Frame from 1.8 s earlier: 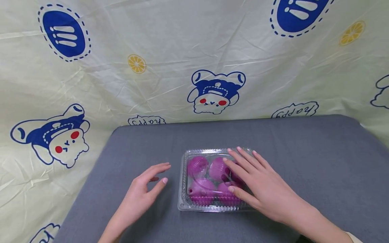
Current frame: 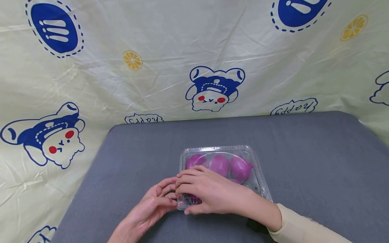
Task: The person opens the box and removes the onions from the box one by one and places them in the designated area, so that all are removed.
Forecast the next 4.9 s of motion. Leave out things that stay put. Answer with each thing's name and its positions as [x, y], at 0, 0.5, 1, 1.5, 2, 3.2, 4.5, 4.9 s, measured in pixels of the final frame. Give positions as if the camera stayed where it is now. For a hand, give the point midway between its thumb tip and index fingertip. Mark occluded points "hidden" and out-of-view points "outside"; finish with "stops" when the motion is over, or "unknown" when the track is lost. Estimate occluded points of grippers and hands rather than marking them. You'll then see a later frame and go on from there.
right hand: [187, 203] [188, 204] [190, 204] [190, 205] [189, 202] [203, 195] [242, 186] [242, 188]

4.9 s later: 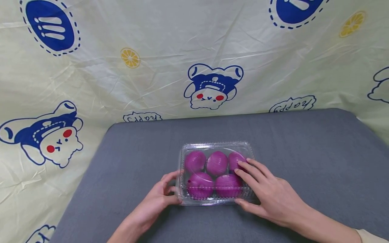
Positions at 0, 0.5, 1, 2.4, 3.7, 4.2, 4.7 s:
clear plastic clamshell box: [220, 173] [220, 174] [219, 173] [220, 172] [219, 161] stops
right hand: [241, 185] [243, 183] [248, 180] [260, 153] [248, 100] [246, 112] [245, 119]

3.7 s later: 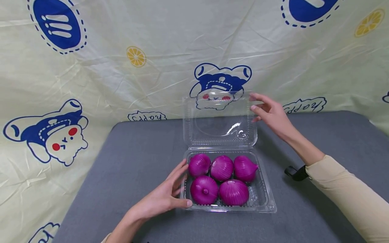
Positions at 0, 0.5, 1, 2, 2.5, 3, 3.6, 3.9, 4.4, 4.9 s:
purple onion: [245, 169] [245, 169] [245, 169] [245, 169] [245, 169] [245, 169] [245, 169] [245, 169] [246, 166] [252, 160]
right hand: [256, 101] [253, 113] [252, 120] [255, 130] [265, 139] [258, 160] [248, 170] [248, 170] [249, 168] [256, 161]

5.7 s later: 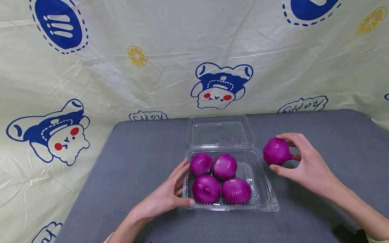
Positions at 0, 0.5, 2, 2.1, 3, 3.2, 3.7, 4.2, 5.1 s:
purple onion: [277, 153] [282, 153] [283, 158] stops
right hand: [279, 152] [282, 154] [285, 156] [286, 156] [268, 162] [259, 169] [243, 187] [237, 190] [239, 189]

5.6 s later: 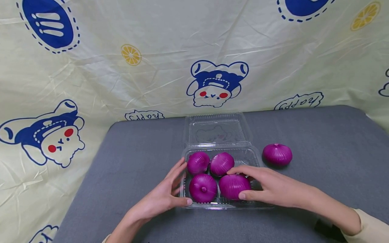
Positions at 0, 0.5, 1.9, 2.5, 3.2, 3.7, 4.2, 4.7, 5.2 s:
large purple onion: [235, 187] [237, 187] [265, 170] [287, 167] [305, 157] [312, 151] [314, 151] [310, 151] [306, 152]
right hand: [239, 184] [241, 184] [268, 174] [292, 171] [308, 160] [315, 153] [319, 151] [316, 152] [310, 151]

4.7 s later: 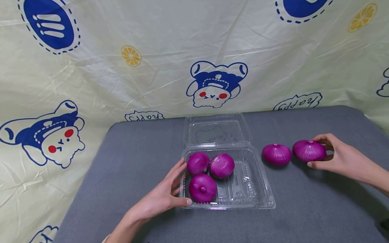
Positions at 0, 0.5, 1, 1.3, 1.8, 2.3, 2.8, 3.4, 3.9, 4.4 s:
right hand: [315, 152] [309, 151] [310, 151] [314, 149] [300, 152] [274, 163] [255, 172] [238, 170] [227, 167] [225, 170]

